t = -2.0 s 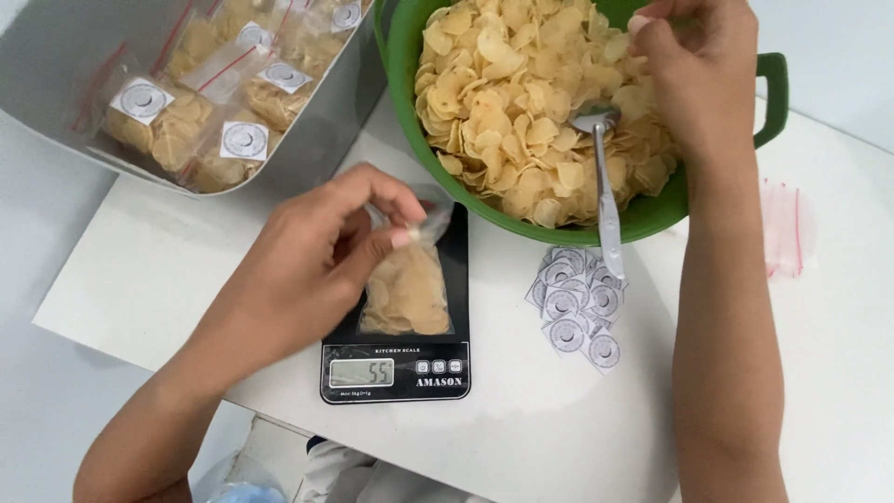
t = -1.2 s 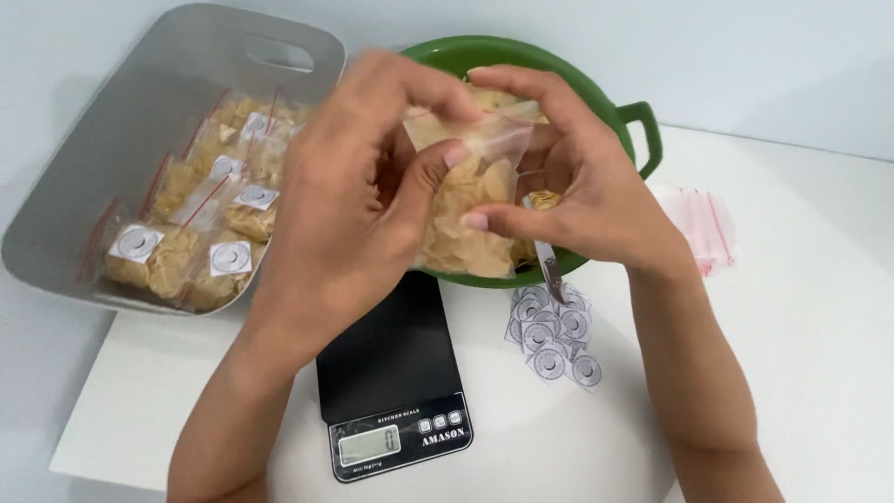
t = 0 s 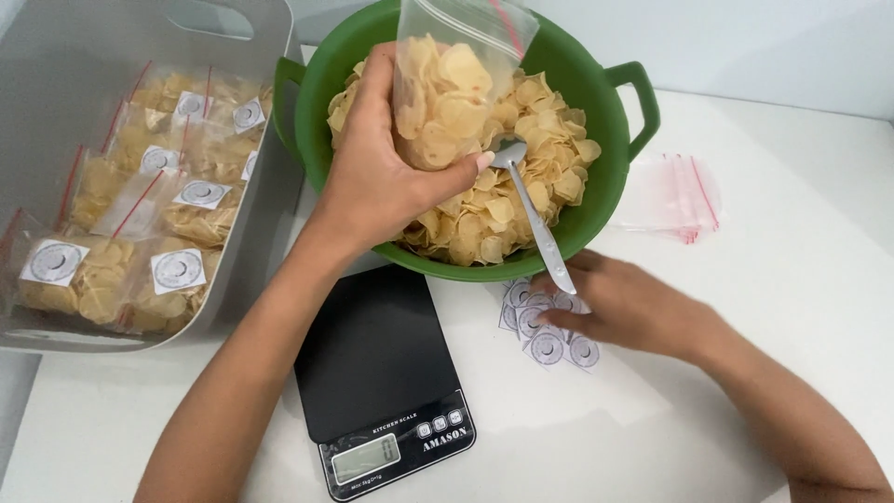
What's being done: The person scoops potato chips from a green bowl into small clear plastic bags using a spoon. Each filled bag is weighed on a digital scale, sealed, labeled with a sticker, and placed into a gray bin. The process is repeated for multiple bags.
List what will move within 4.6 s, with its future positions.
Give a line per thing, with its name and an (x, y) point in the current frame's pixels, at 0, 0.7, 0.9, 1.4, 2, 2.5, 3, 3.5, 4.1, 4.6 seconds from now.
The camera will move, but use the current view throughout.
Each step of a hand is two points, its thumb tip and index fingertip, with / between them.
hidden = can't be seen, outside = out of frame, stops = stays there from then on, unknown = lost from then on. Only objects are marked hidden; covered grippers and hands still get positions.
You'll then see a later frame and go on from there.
clear zip bag filled with chips: (451, 84) (465, 83) (473, 86) (472, 92) (454, 99) (445, 109) (427, 109) (435, 107) (439, 106) (409, 72)
white label with round logo: hidden hidden (754, 245) (536, 16) (459, 60) (430, 80) (435, 91) (453, 112) (452, 129) (403, 91)
left hand: (486, 155)/(437, 75) (491, 163)/(436, 63) (477, 174)/(432, 57) (472, 177)/(428, 67) (457, 176)/(408, 63) (451, 153)/(433, 86) (445, 149)/(421, 90) (450, 158)/(425, 92) (430, 122)/(445, 86) (412, 115)/(408, 56)
right hand: (544, 322)/(534, 288) (625, 367)/(587, 370) (822, 231)/(736, 218) (543, 2)/outside (502, 33)/(474, 49) (454, 71)/(476, 60) (465, 80)/(459, 62) (480, 107)/(475, 88) (481, 122)/(477, 113) outside

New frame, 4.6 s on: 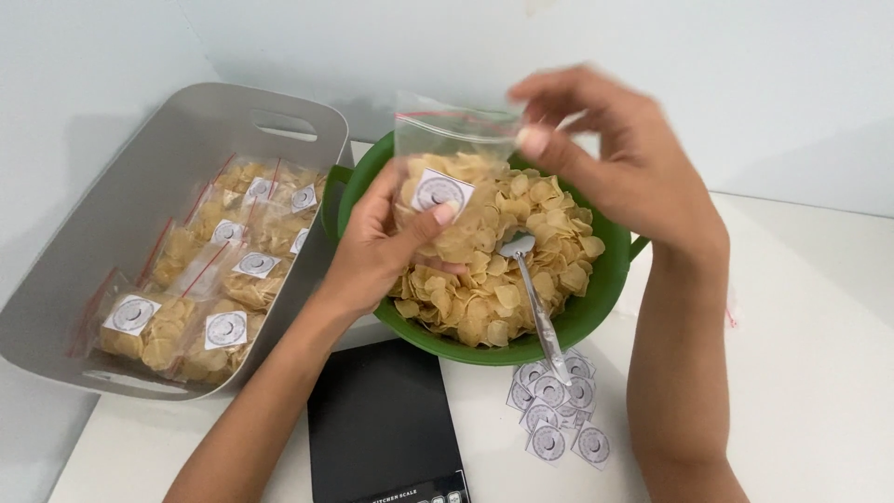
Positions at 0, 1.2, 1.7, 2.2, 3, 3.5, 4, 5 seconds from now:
clear zip bag filled with chips: (447, 182) (452, 199) (465, 204) (471, 212) (471, 232) (475, 206) (470, 197) (144, 222)
white label with round logo: (441, 196) (451, 221) (459, 229) (464, 232) (474, 251) (463, 228) (457, 217) (120, 204)
left hand: (447, 216)/(447, 168) (469, 239)/(466, 219) (479, 244)/(473, 230) (483, 248)/(484, 224) (496, 266)/(498, 222) (485, 242)/(487, 204) (481, 234)/(485, 196) (157, 208)/(115, 188)
right hand: (521, 139)/(509, 96) (473, 167)/(470, 159) (460, 173)/(461, 165) (463, 188)/(453, 157) (454, 198)/(465, 201) (492, 201)/(493, 162) (541, 165)/(553, 177) (609, 72)/(554, 81)

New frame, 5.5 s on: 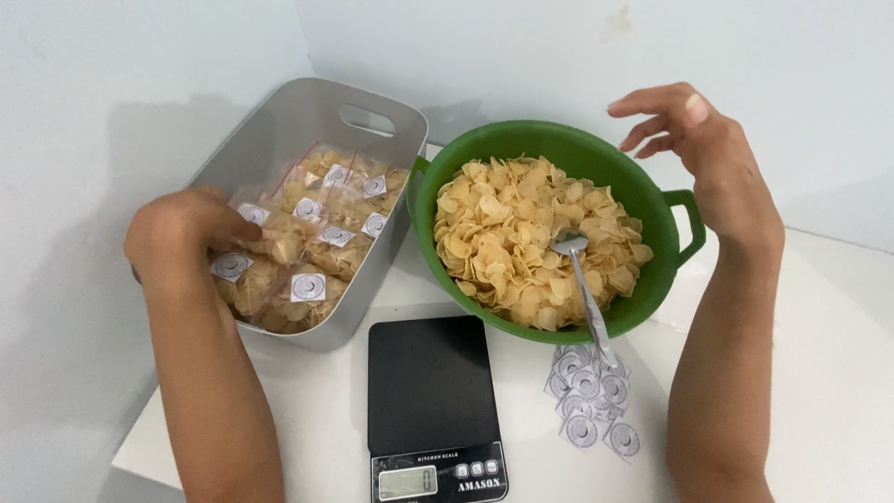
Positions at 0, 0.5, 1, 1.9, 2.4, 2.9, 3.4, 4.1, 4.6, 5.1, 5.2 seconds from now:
clear zip bag with red seal: hidden hidden hidden (665, 208) (526, 165) (550, 160) (526, 181) (531, 227) (531, 224) (498, 202) (499, 208)
left hand: (260, 238)/(229, 226) (454, 209)/(451, 160) (530, 241)/(535, 219) (608, 298)/(580, 197) (493, 182)/(520, 158) (420, 146)/(453, 114) (555, 270)/(549, 138) (558, 234)/(535, 180) (547, 222)/(537, 172) (514, 210)/(529, 195) (531, 216)/(523, 186)
right hand: (694, 99)/(617, 115) (817, 133)/(802, 137) (654, 291)/(663, 296) (676, 172)/(661, 203) (608, 139)/(631, 88) (603, 188)/(606, 190) (561, 210)/(566, 217) (569, 207)/(543, 227) (563, 238)/(541, 229) (541, 221)/(547, 226) (542, 218)/(545, 225)

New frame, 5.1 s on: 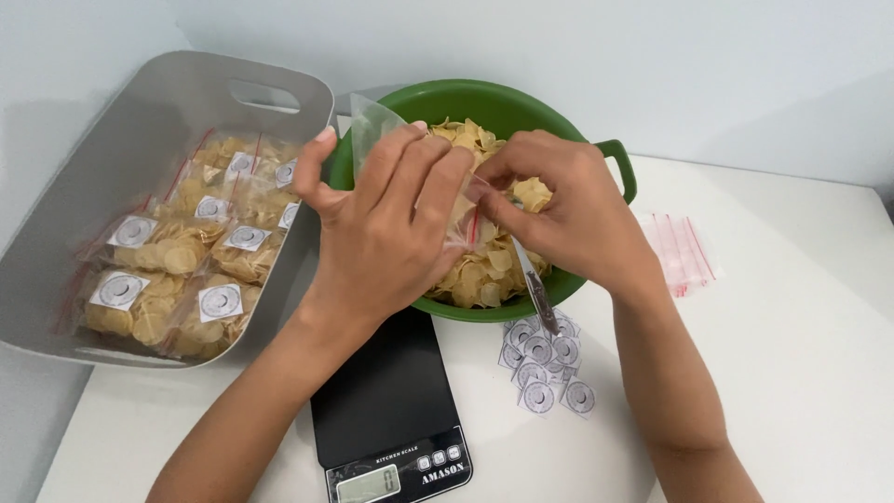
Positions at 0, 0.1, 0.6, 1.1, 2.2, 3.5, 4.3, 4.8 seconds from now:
clear zip bag with red seal: (426, 175) (428, 180) (403, 169) (407, 176) (390, 243) stops
metal spoon: (528, 268) (528, 268) (528, 268) (528, 268) (528, 268) (477, 186) (513, 211) (522, 131)
left hand: (444, 181)/(458, 163) (464, 186)/(451, 153) (464, 176)/(450, 148) (467, 160)/(459, 149) (425, 263)/(387, 214) (426, 267)/(379, 236) stops
right hand: (476, 190)/(483, 195) (477, 186)/(481, 193) (474, 209)/(459, 200) (460, 235)/(455, 176) (523, 344)/(551, 287) (449, 207)/(438, 218) (503, 230)/(500, 252) (514, 142)/(510, 151)

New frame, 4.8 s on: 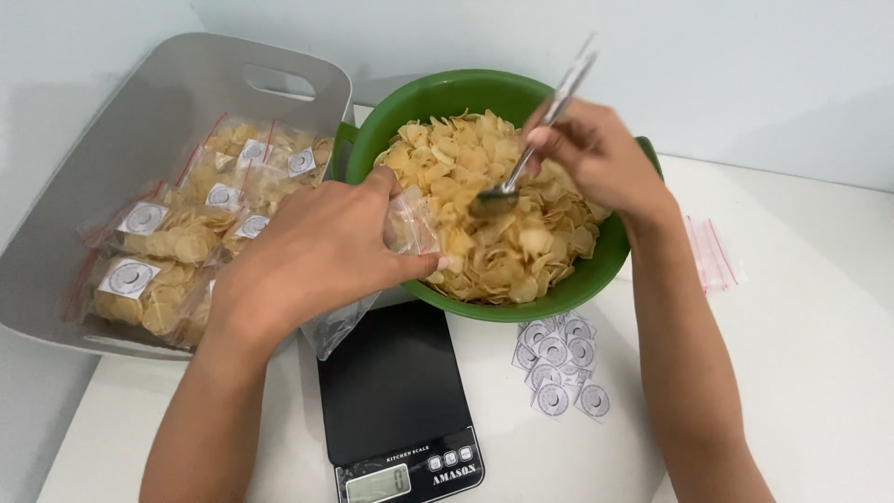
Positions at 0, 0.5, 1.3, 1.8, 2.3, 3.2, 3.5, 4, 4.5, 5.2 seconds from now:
clear zip bag with red seal: (400, 243) (397, 242) (400, 241) (422, 226) (416, 200) (428, 201) (436, 198) (445, 212) (434, 205) (432, 206)
metal spoon: (542, 129) (547, 200) (650, 83) (594, 115) (530, 145) (546, 122) (543, 128) (557, 113) (512, 139) (549, 131)
left hand: (438, 263)/(388, 231) (434, 265)/(387, 236) (434, 262)/(384, 234) (452, 251)/(396, 164) (442, 220)/(376, 161) (450, 224)/(390, 167) (465, 221)/(398, 181) (460, 226)/(407, 184) (453, 230)/(390, 172) (451, 227)/(386, 165)
right hand: (530, 140)/(526, 149) (542, 213)/(563, 233) (660, 56)/(650, 76) (610, 103)/(585, 119) (526, 129)/(512, 151) (570, 89)/(547, 110) (554, 99)/(531, 125) (625, 54)/(565, 95) (531, 112)/(509, 136) (572, 82)/(549, 124)

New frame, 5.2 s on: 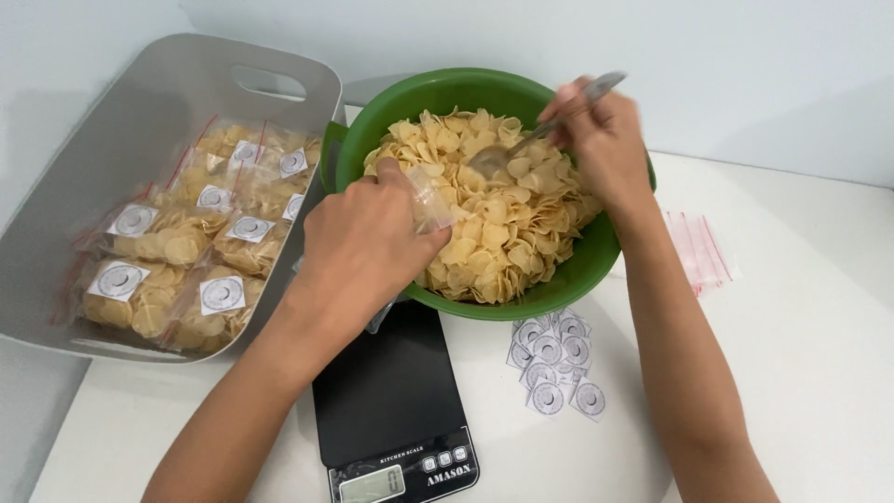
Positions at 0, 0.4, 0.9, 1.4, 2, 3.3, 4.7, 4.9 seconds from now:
clear zip bag with red seal: (426, 207) (427, 208) (425, 207) (423, 209) (407, 201) (432, 221) (425, 219) (425, 216)
metal spoon: (542, 130) (543, 143) (531, 164) (519, 173) (526, 155) (530, 135) (510, 148) (530, 135)
left hand: (445, 228)/(380, 166) (447, 229)/(381, 162) (441, 234)/(387, 198) (439, 232)/(387, 196) (441, 220)/(372, 179) (452, 240)/(387, 176) (431, 239)/(385, 207) (435, 235)/(380, 201)
right hand: (565, 81)/(543, 123) (555, 100)/(538, 141) (523, 138)/(513, 169) (517, 145)/(506, 170) (548, 111)/(528, 140) (541, 109)/(525, 137) (540, 117)/(513, 137) (561, 106)/(528, 123)

